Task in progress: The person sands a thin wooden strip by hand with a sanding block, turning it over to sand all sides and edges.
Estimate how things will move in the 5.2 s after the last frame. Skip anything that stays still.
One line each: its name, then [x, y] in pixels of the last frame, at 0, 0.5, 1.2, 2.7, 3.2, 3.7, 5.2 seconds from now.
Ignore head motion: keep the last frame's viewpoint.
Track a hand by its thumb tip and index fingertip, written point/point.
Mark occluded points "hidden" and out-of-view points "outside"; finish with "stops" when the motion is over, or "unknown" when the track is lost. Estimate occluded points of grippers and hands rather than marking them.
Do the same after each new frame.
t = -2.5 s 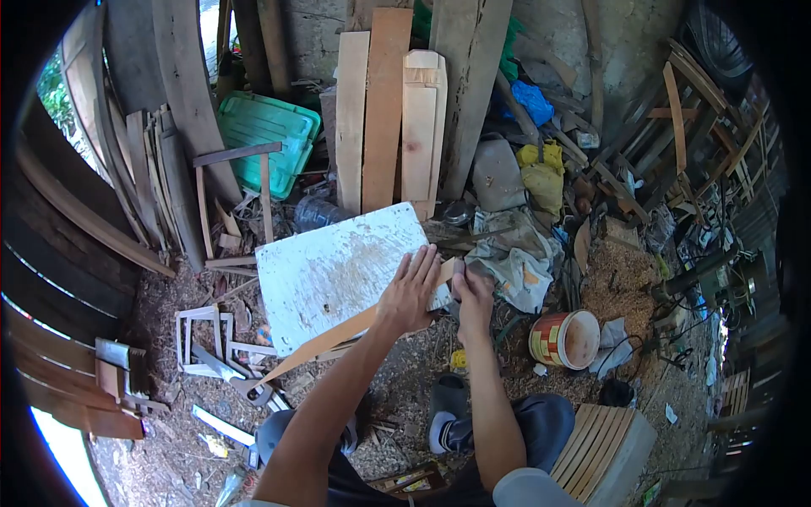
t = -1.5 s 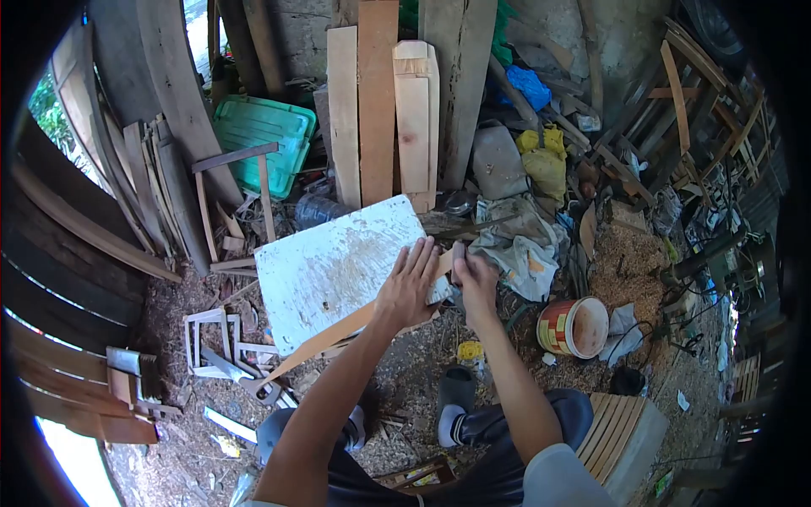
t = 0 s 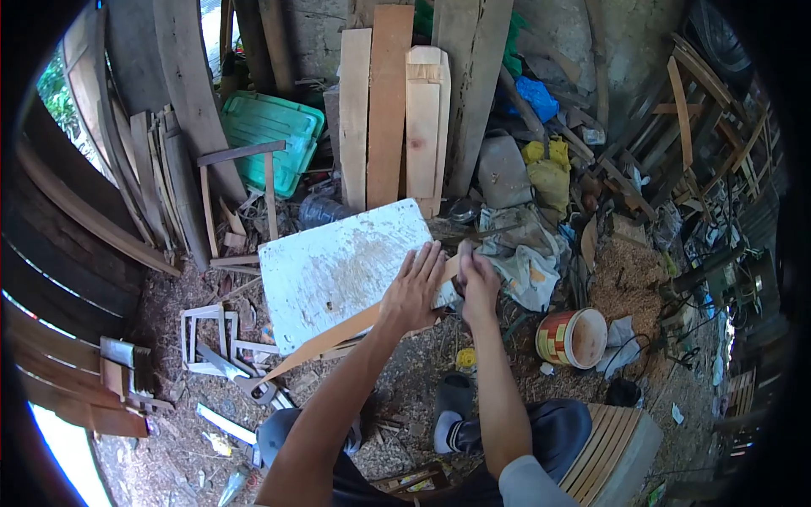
thin wooden strip: [354, 324] [355, 324] [356, 323] [357, 320] [408, 326] [447, 338] [441, 330]
sanding block: [465, 252] [465, 252] [463, 246] [543, 229] [530, 237] [528, 237] [529, 223]
left hand: [443, 309]/[441, 251] [443, 308]/[441, 252] [443, 310]/[442, 253] [442, 272]/[440, 255] [447, 240]/[449, 231] [462, 262]/[477, 225] [469, 287]/[462, 276]
right hand: [463, 256]/[460, 252] [466, 258]/[464, 254] [464, 246]/[461, 246] [536, 228]/[525, 222] [494, 242]/[506, 211] [495, 239]/[502, 222] [500, 223]/[508, 211]

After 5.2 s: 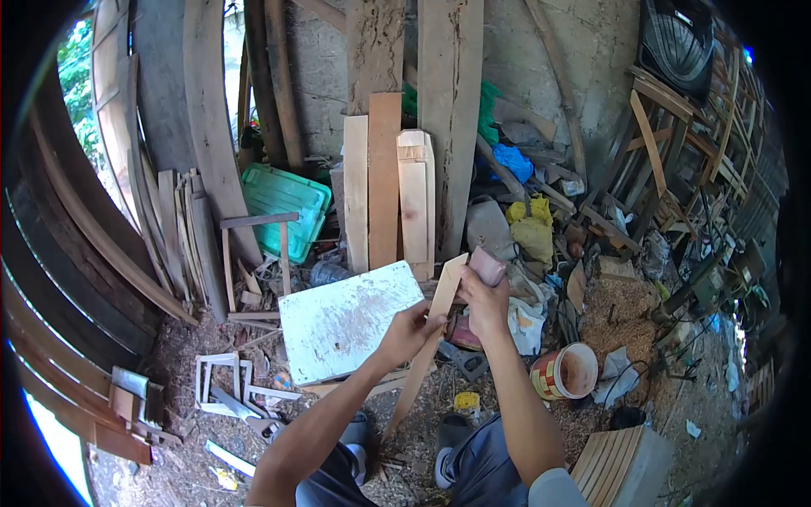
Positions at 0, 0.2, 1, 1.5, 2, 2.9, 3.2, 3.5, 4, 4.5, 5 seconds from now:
thin wooden strip: [424, 354] [365, 333] [353, 363] [355, 377] [357, 381] stops
sanding block: [487, 266] [485, 276] [455, 303] [440, 316] [442, 306] [437, 307] [434, 302] [435, 315] [437, 302] [435, 301] [434, 317]
left hand: [444, 319]/[440, 313] [417, 309]/[418, 297] [423, 355]/[413, 308] [419, 355]/[412, 311] [406, 343]/[406, 307] unknown
right hand: [462, 267]/[471, 259] [469, 276]/[486, 271] [446, 311]/[455, 288] [436, 323]/[443, 304] [433, 321]/[435, 300] [427, 321]/[431, 301] [427, 317]/[430, 297] [428, 334]/[425, 308] [429, 318]/[431, 296] [423, 312]/[432, 293] [425, 331]/[430, 310]

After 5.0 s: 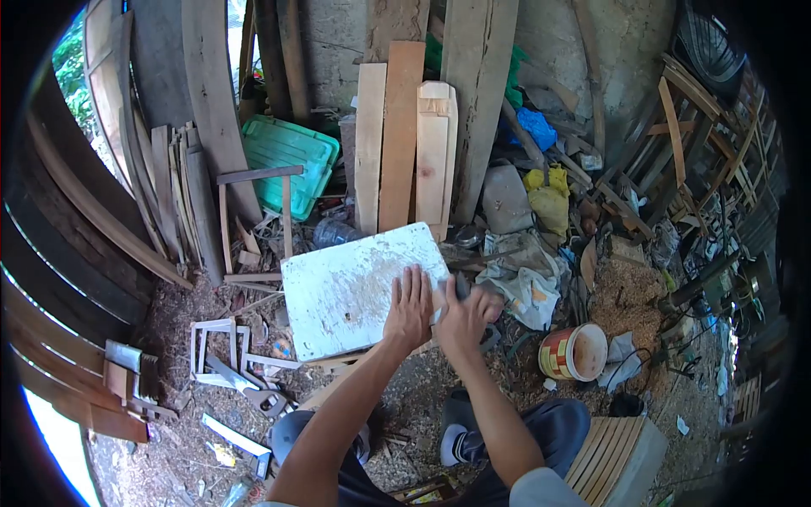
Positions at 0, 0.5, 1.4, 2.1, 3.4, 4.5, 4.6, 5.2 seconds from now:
sanding block: [459, 288] [462, 290] [460, 271] [460, 289] [462, 296] [455, 302] [460, 283] [453, 293]
left hand: [427, 315]/[421, 273] [427, 318]/[421, 273] [426, 296]/[413, 268] unknown
right hand: [447, 303]/[454, 280] [450, 304]/[453, 281] [450, 288]/[456, 263] [449, 303]/[453, 280] [456, 306]/[462, 278] [447, 315]/[452, 288] [447, 303]/[450, 277] [442, 309]/[444, 282]

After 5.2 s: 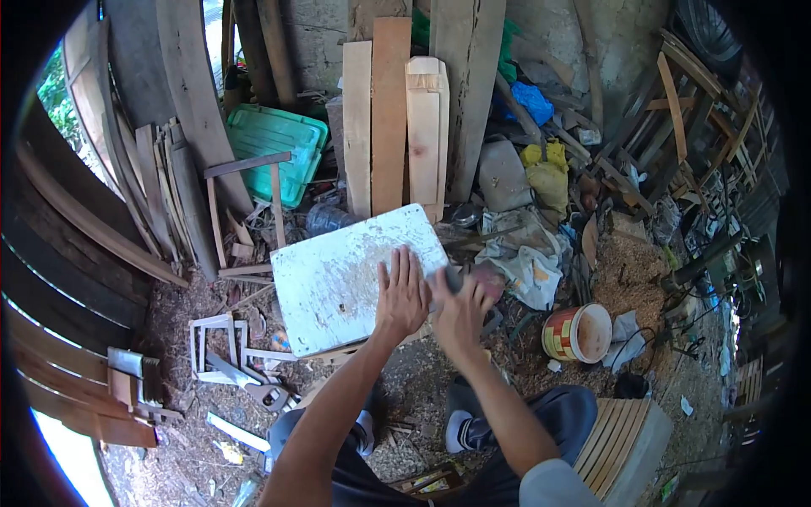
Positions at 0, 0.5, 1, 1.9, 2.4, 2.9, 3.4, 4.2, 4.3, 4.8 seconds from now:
thin wooden strip: hidden hidden [361, 350] [356, 330] [357, 341] [355, 313] stops
sanding block: [451, 279] [458, 267] [464, 266] [464, 265] [474, 265] [473, 264] [455, 278] [472, 270] [451, 280] [469, 272]
right hand: [440, 296]/[441, 268] [449, 286]/[451, 256] [452, 284]/[456, 255] [461, 275]/[463, 247] [466, 279]/[474, 256] [458, 281]/[465, 254] [447, 298]/[452, 270] [459, 286]/[465, 261] [444, 298]/[446, 271] [459, 286]/[465, 260]

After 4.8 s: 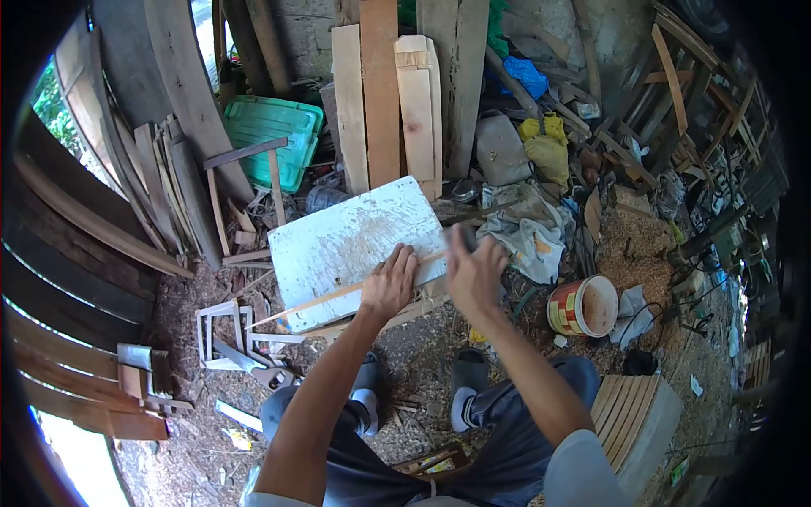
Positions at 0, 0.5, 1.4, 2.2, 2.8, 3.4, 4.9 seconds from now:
sanding block: [463, 238] [463, 236] [446, 244] [469, 233] [458, 236] [462, 238] [436, 250]
left hand: [412, 272]/[411, 257] [410, 273]/[411, 256] [417, 292]/[412, 254] stops
right hand: [453, 253]/[457, 227] [451, 251]/[455, 226] [458, 266]/[438, 241] [469, 254]/[470, 225] [444, 259]/[448, 230] [454, 255]/[455, 230] [438, 271]/[437, 242]

